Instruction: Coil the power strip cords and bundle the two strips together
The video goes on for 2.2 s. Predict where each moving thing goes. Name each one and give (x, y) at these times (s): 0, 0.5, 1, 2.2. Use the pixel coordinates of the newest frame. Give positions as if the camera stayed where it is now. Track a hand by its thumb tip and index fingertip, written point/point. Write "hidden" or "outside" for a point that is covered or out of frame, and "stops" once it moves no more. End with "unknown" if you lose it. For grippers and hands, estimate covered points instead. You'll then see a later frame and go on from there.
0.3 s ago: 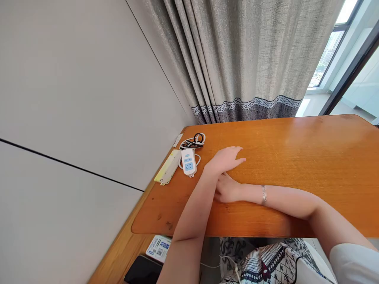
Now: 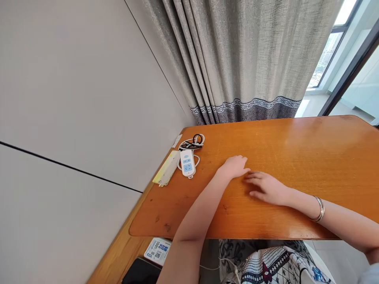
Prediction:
left hand: (249, 169)/(246, 161) (258, 166)/(254, 154) (258, 166)/(255, 156) (261, 174)/(255, 161)
right hand: (250, 194)/(244, 182) (260, 175)/(261, 163) stops

